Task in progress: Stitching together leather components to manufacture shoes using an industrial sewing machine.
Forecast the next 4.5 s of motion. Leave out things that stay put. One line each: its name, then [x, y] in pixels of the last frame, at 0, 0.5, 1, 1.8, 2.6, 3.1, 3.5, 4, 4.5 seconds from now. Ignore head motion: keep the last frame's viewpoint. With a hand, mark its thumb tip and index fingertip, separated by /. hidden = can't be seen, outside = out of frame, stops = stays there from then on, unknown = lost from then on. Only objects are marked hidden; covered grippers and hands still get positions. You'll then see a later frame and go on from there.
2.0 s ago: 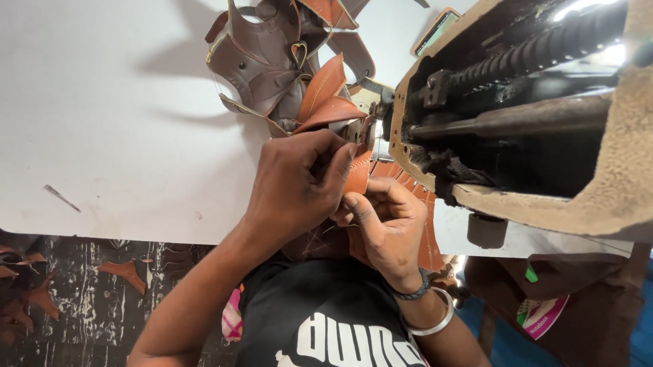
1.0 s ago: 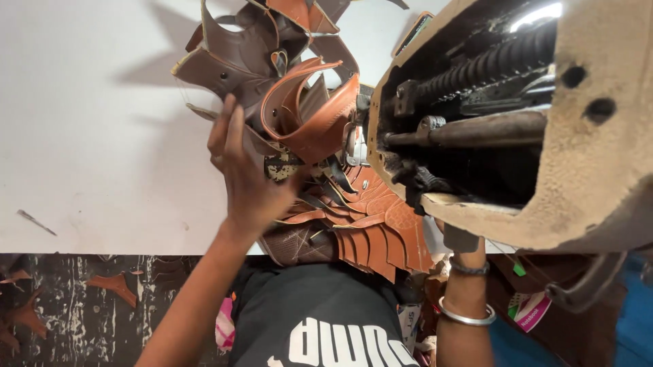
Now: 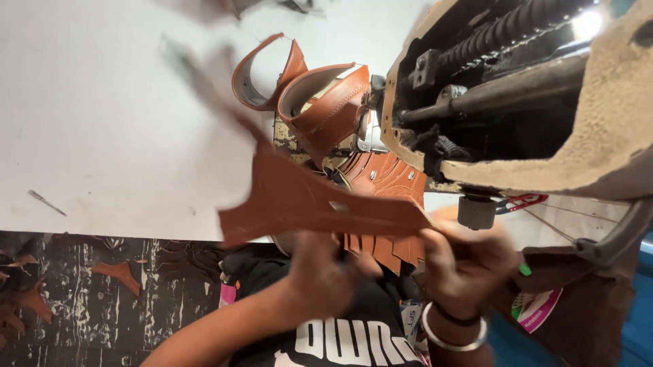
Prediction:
tan leather shoe upper: [301, 204] [284, 74] [289, 33] [309, 157] [310, 174] [330, 140] [345, 157] [348, 134] [342, 96]
left hand: [382, 247]/[383, 209] [346, 136]/[338, 120] [348, 101]/[339, 101] [397, 248]/[393, 230] [299, 186]/[276, 166] [349, 173]/[346, 176] [338, 146]/[336, 156] [345, 123]/[345, 128] [351, 111]/[345, 97]
right hand: [433, 233]/[464, 223] [359, 188]/[361, 175] [366, 176]/[365, 159] [304, 260]/[305, 222] [335, 216]/[328, 201] [350, 201]/[344, 196] [330, 198]/[325, 203] [331, 180]/[332, 186] [441, 167]/[434, 151]

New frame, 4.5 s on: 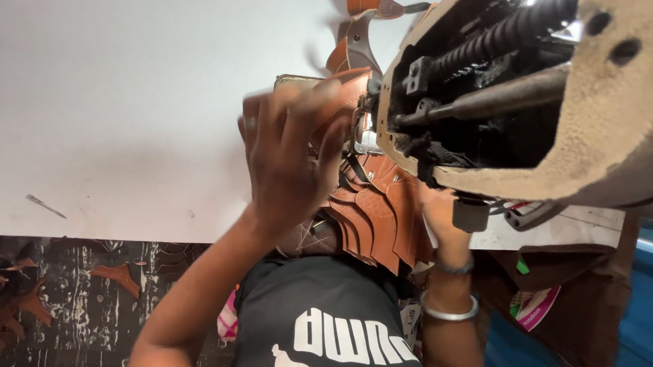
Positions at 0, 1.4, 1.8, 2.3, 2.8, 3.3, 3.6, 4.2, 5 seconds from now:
tan leather shoe upper: [337, 102] [320, 92] stops
tan leather shoe upper: [398, 204] [272, 84] [282, 61] [299, 13] [306, 150] [332, 143] [338, 160] [350, 109] [297, 99]
left hand: [346, 117]/[339, 103] [327, 147]/[318, 118] [341, 136]/[330, 108] [351, 82]/[344, 78] [374, 197]/[388, 215] [339, 166]/[332, 176] [336, 141]/[335, 143] [350, 83]/[340, 102] [412, 290]/[406, 275]
right hand: [436, 168]/[430, 153] [348, 192]/[356, 166] [356, 184]/[360, 163] [344, 185]/[342, 169] [302, 235]/[293, 201] [348, 189]/[344, 199] [322, 201]/[327, 209] [331, 165]/[324, 163] [405, 174]/[414, 169]

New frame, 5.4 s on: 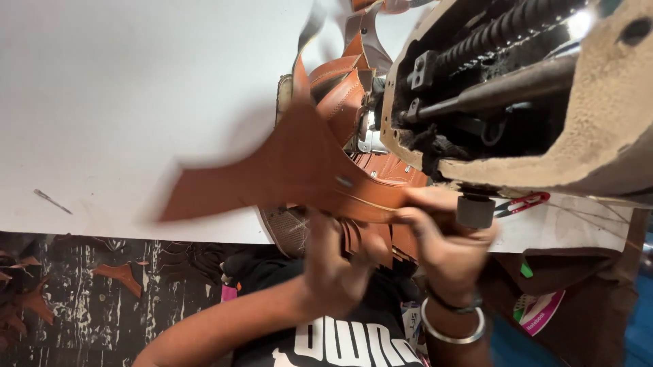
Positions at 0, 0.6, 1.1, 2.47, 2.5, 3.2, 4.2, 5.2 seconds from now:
tan leather shoe upper: [296, 168] [293, 64] [284, 35] [342, 138] [342, 138] [348, 158] [337, 107] [337, 107]
tan leather shoe upper: hidden hidden hidden [407, 187] [407, 187] [407, 187] [407, 187] [336, 273]
left hand: [386, 243]/[369, 194] [350, 144]/[348, 122] [347, 108]/[347, 117] [356, 172]/[348, 179] [354, 163]/[343, 173] [347, 139]/[349, 137] [377, 196]/[368, 182] [415, 303]/[417, 250]
right hand: [408, 205]/[418, 196] [356, 191]/[368, 165] [364, 175]/[369, 154] [356, 204]/[350, 202] [354, 200]/[348, 200] [335, 192]/[332, 210] [443, 167]/[443, 163] [498, 262]/[510, 256]

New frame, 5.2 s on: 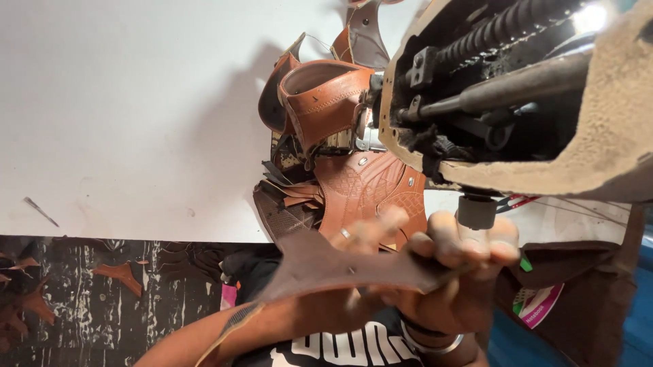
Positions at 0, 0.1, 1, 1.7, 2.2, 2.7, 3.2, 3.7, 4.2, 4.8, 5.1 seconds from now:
tan leather shoe upper: [326, 270] [320, 228] [277, 54] [241, 156] [296, 173] [325, 155] [332, 168] [336, 145] [267, 26] stops
tan leather shoe upper: hidden hidden hidden [379, 207] [379, 207] [379, 207] [379, 207] [379, 207] [379, 207] [349, 203] [305, 178]
left hand: [406, 298]/[409, 245] [374, 249]/[350, 192] [334, 128]/[321, 114] [298, 142]/[313, 141] [408, 244]/[409, 248] [348, 203]/[343, 195] [333, 143]/[327, 150] [338, 110]/[337, 122] [330, 160]/[321, 148] [392, 272]/[372, 260] [340, 204]/[345, 191]
right hand: [490, 256]/[502, 249] [459, 249]/[470, 238] [352, 177]/[363, 156] [309, 234]/[309, 204] [285, 239]/[274, 217] [357, 197]/[354, 197] [312, 210]/[328, 216] [316, 186]/[317, 185] [385, 180]/[381, 161] [416, 221]/[438, 203] [372, 225]/[391, 212]

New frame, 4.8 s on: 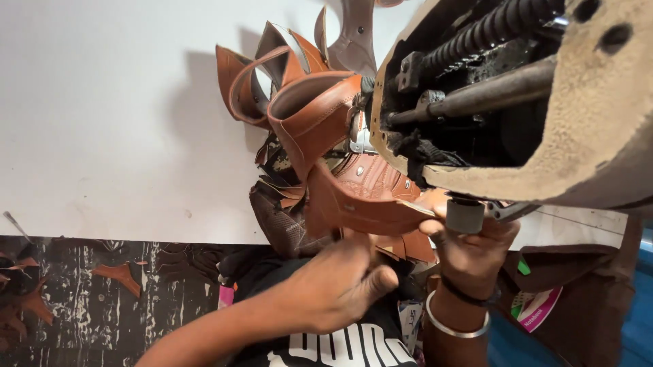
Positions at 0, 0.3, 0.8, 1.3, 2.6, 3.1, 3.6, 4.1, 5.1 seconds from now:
tan leather shoe upper: [352, 207] [305, 183] [294, 136] [287, 70] [332, 160] [336, 161] [342, 96] [323, 99] [323, 99]
tan leather shoe upper: hidden hidden hidden hidden [399, 209] [399, 209] [399, 209] [399, 209] [262, 91]
left hand: [395, 275]/[375, 263] [344, 208]/[348, 194] [333, 145]/[337, 146] [339, 98]/[340, 101] [337, 155]/[334, 163] [338, 136]/[342, 127] [340, 78]/[337, 88] [423, 291]/[413, 277] [331, 151]/[324, 134]
right hand: [419, 223]/[442, 205] [375, 227]/[394, 214] [350, 194]/[350, 177] [356, 172]/[359, 156] [343, 189]/[341, 196] [326, 194]/[330, 202] [343, 173]/[339, 159] [418, 173]/[432, 176] [354, 189]/[358, 174]

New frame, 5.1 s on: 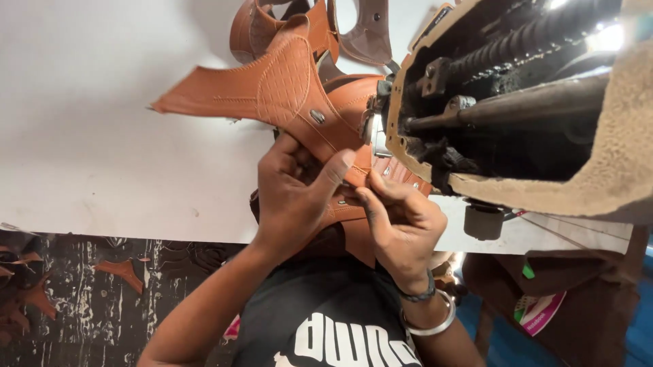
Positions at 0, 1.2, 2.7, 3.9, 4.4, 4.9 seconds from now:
tan leather shoe upper: [284, 94] [309, 170] [352, 144] [370, 73] stops
tan leather shoe upper: hidden [411, 211] [411, 211] [287, 238] [274, 84] [301, 60]
left hand: [345, 154]/[338, 137] [354, 191]/[382, 216] [350, 120]/[352, 126] [363, 230]/[351, 190] [347, 137]/[339, 124] [353, 119]/[355, 114]
right hand: [365, 192]/[369, 177] [364, 210]/[370, 217] [329, 189]/[329, 192] [385, 228]/[398, 206] [357, 186]/[365, 167] [366, 175]/[373, 158]

